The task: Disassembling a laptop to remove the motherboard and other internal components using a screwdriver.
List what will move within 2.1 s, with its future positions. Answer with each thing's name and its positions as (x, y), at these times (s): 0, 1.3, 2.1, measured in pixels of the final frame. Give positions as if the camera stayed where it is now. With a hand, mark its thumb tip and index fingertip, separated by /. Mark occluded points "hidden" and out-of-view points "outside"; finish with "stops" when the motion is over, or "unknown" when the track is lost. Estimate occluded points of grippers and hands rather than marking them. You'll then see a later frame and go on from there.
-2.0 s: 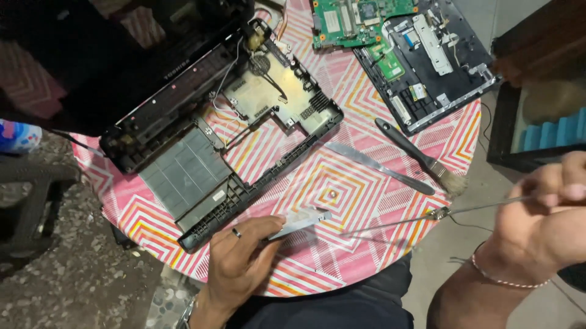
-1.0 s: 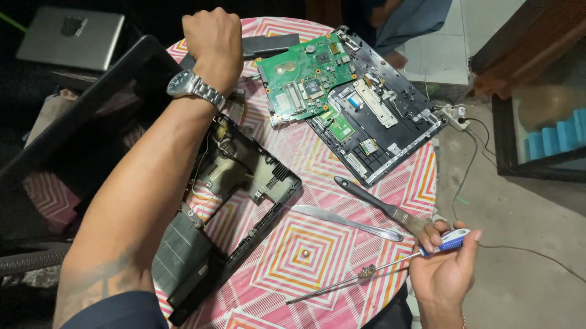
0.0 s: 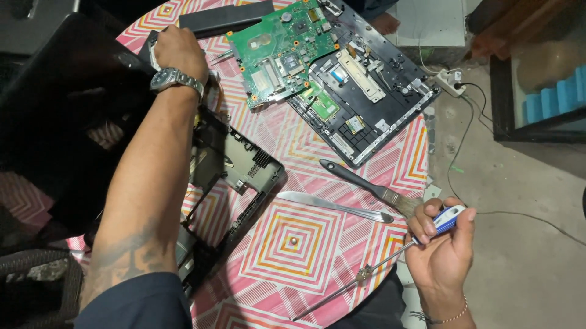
long blue-handled screwdriver: (380, 264) (304, 262) (286, 275)
left hand: (185, 54)/(184, 49) (96, 277)/(68, 272) outside/(13, 230)
right hand: (470, 210)/(448, 206) (365, 212)/(361, 206) (341, 234)/(346, 219)

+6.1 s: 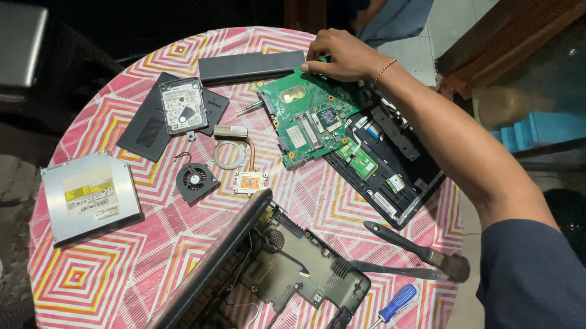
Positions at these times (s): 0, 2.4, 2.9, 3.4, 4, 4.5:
black laptop chassis with screen: hidden hidden hidden (203, 306) (197, 327) (200, 304)
green motherboard: (313, 110) (440, 255) (415, 277) (362, 296) (401, 292) (416, 290)
right hand: (302, 69)/(311, 65) (480, 211)/(496, 238) (461, 233)/(467, 257) (393, 238)/(414, 262) (447, 247)/(465, 277) (457, 246)/(456, 264)

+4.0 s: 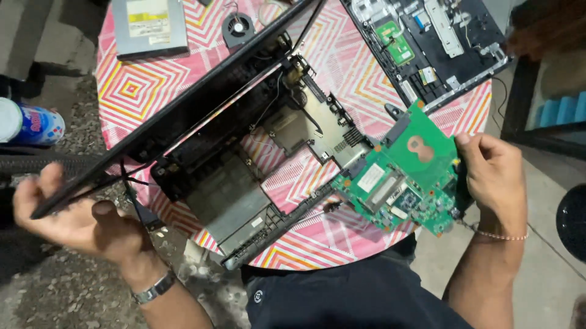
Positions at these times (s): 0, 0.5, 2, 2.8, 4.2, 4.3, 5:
long blue-handled screwdriver: (337, 204) (337, 204) (337, 204) (343, 203) (327, 117) stops
black laptop chassis with screen: (224, 133) (227, 129) (180, 83) (183, 93) stops
green motherboard: (403, 174) (417, 185) (347, 138) (338, 104) (371, 158) (361, 164) (332, 214)
left hand: (104, 201)/(43, 181) (83, 158)/(106, 152) (23, 86)/(45, 121) (301, 216)/(293, 203) (277, 153)/(281, 146) (255, 172)/(255, 166) (292, 212)/(285, 221)
right hand: (461, 134)/(469, 164) (471, 147)/(464, 166) (390, 87)/(403, 108) (405, 48)/(419, 77) (445, 132)/(448, 147) (439, 143)/(440, 156) (369, 263)/(378, 244)

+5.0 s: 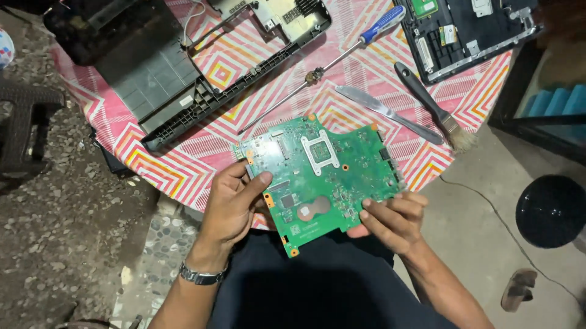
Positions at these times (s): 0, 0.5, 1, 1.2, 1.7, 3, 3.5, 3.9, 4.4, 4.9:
green motherboard: (319, 178) (317, 171) (320, 169) (321, 169) (321, 169) (308, 157) (308, 162) stops
small wireless card with white label: (448, 35) (448, 35) (448, 35) (448, 35) (450, 35) (267, 161) (281, 152) (281, 152) (283, 151) (286, 150)
left hand: (275, 172)/(267, 180) (276, 171)/(273, 159) (283, 184)/(260, 195) (284, 182)/(256, 196) (280, 178)/(254, 196) (271, 168)/(265, 156) (284, 158)/(277, 145) (285, 157)/(275, 143) (286, 159)/(276, 142) (288, 157)/(281, 141)
right hand: (350, 231)/(362, 214) (350, 216)/(355, 212) (457, 110)/(466, 113) (462, 69)/(475, 54) (444, 43)/(448, 18) (303, 163)/(310, 132) (316, 146)/(324, 122) stops

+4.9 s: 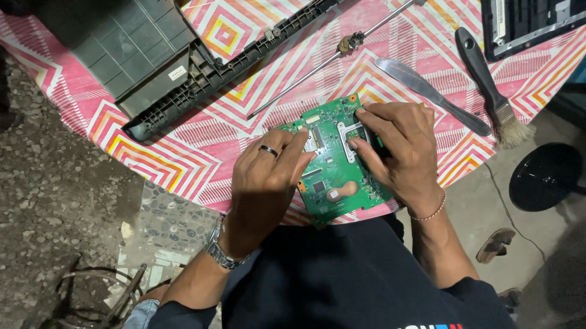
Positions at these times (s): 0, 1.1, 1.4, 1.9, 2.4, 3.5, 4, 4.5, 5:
long blue-handled screwdriver: (363, 36) (363, 36) (363, 36) (363, 36) (363, 36) (440, 137) (457, 155) (437, 151) (428, 149)
left hand: (312, 152)/(306, 134) (303, 161)/(296, 153) (303, 155)/(302, 152) (308, 156)/(308, 148) (302, 137)/(298, 139) (350, 198)/(347, 196) (348, 210)/(346, 204) (345, 203)/(337, 199) (338, 198)/(330, 197)
right hand: (348, 139)/(359, 114) (353, 130)/(366, 110) (358, 122)/(366, 110) (359, 122)/(366, 108) (363, 124)/(371, 110) (502, 108)/(465, 77) (516, 140)/(484, 91) (498, 132)/(481, 78) (483, 127)/(468, 79)

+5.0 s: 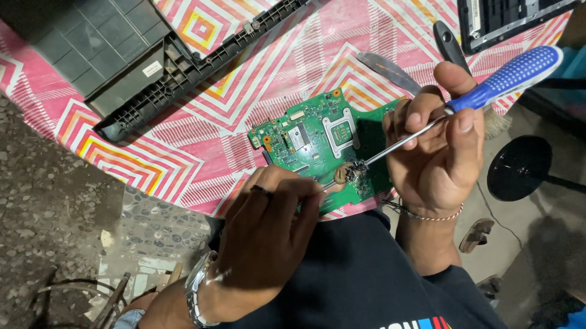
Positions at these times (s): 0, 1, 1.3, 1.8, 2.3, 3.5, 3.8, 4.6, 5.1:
long blue-handled screwdriver: (407, 140) (405, 140) (404, 136) (409, 136) (415, 139) (397, 108) (400, 105) (397, 108) (374, 98)
left hand: (321, 192)/(313, 192) (319, 197)/(314, 194) (318, 190)/(311, 194) (318, 186)/(315, 183) (339, 181)/(327, 157) (320, 160)/(320, 139) (317, 163)/(319, 140) (319, 163)/(321, 143) (316, 159)/(318, 136)
right hand: (459, 117)/(444, 69) (454, 117)/(435, 77) (457, 117)/(434, 84) (454, 116)/(443, 96) (446, 130)/(446, 113) (366, 161)/(385, 162) (349, 151)/(359, 152) (338, 153)/(355, 150) (330, 155)/(336, 153)

